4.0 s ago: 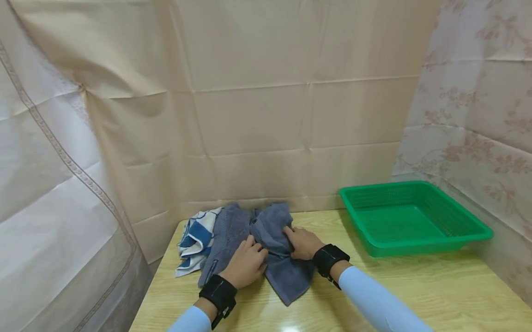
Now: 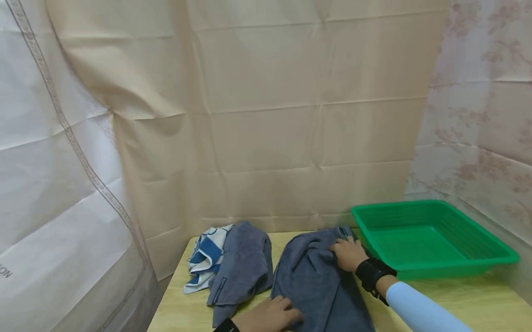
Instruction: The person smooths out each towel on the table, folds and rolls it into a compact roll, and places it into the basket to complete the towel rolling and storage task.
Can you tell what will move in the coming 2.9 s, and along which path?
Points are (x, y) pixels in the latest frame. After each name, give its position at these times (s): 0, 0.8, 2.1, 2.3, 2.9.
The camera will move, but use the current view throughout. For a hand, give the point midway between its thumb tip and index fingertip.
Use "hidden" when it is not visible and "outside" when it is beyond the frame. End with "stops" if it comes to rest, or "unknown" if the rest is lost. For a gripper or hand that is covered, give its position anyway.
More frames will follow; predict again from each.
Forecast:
gray towel: (318, 284) (317, 279) (319, 288) (318, 284) (322, 262)
left hand: (302, 326) (292, 252) (311, 222) (312, 219) (272, 215)
right hand: (334, 252) (332, 237) (304, 228) (309, 218) (343, 178)

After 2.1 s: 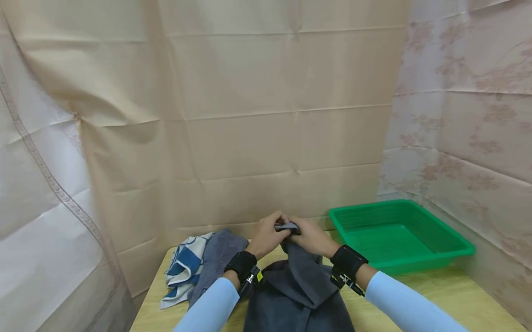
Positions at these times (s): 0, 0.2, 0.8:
gray towel: (299, 290) (299, 286) (302, 264)
left hand: (290, 225) (291, 223) (253, 220)
right hand: (284, 232) (289, 222) (320, 182)

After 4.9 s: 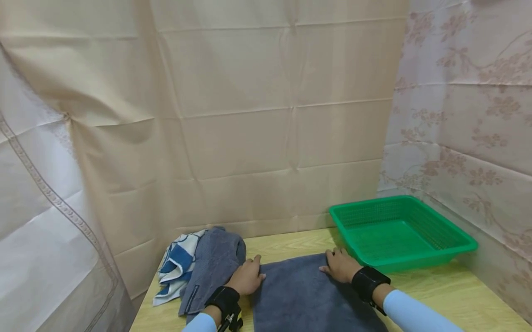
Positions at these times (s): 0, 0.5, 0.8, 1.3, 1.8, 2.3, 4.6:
gray towel: (306, 297) (306, 295) (298, 293) (293, 291) (295, 293) (296, 300) (299, 317)
left hand: (265, 267) (260, 269) (252, 256) (242, 259) (246, 258) (242, 272) unknown
right hand: (326, 262) (336, 258) (332, 256) (328, 256) (334, 254) (340, 264) outside

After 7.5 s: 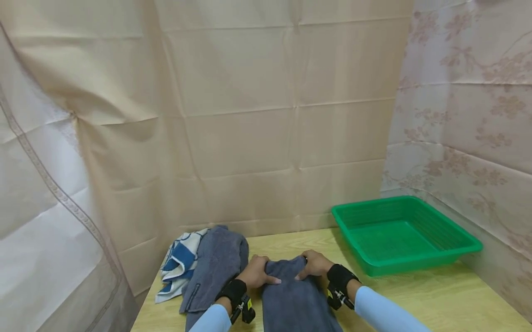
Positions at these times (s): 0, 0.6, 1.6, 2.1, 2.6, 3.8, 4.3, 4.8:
gray towel: (295, 297) (296, 298) (296, 303) (297, 305) stops
left hand: (277, 270) (276, 277) (272, 275) (270, 283) (271, 289) (273, 285) (273, 290) (273, 284)
right hand: (299, 267) (302, 274) (311, 273) (315, 277) (309, 284) (310, 291) (312, 291) (306, 280)

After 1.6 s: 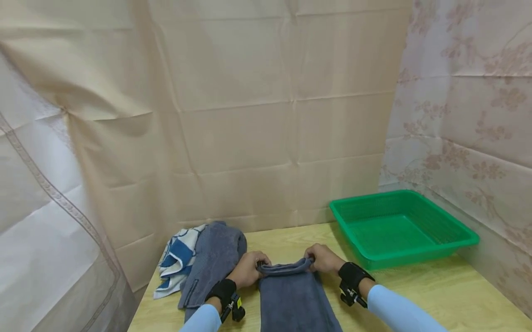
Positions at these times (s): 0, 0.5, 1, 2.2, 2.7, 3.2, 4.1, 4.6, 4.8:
left hand: (270, 271) (268, 278) (269, 285) (271, 281) (271, 285) (271, 280) (271, 284) (270, 291) (272, 289)
right hand: (309, 269) (313, 272) (307, 280) (308, 286) (310, 286) (304, 276) (307, 277) (308, 283) (313, 292)

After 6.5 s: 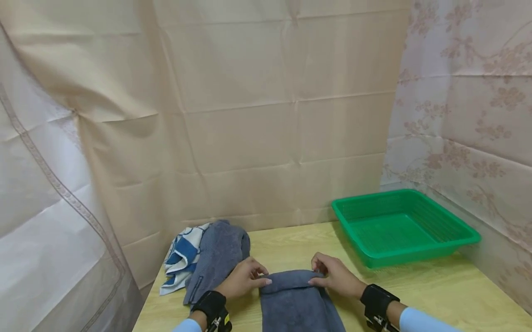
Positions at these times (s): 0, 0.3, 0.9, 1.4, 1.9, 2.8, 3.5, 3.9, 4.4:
left hand: (270, 278) (269, 284) (270, 284) (272, 289) (276, 286) (274, 283) (269, 276) (270, 280) (272, 284)

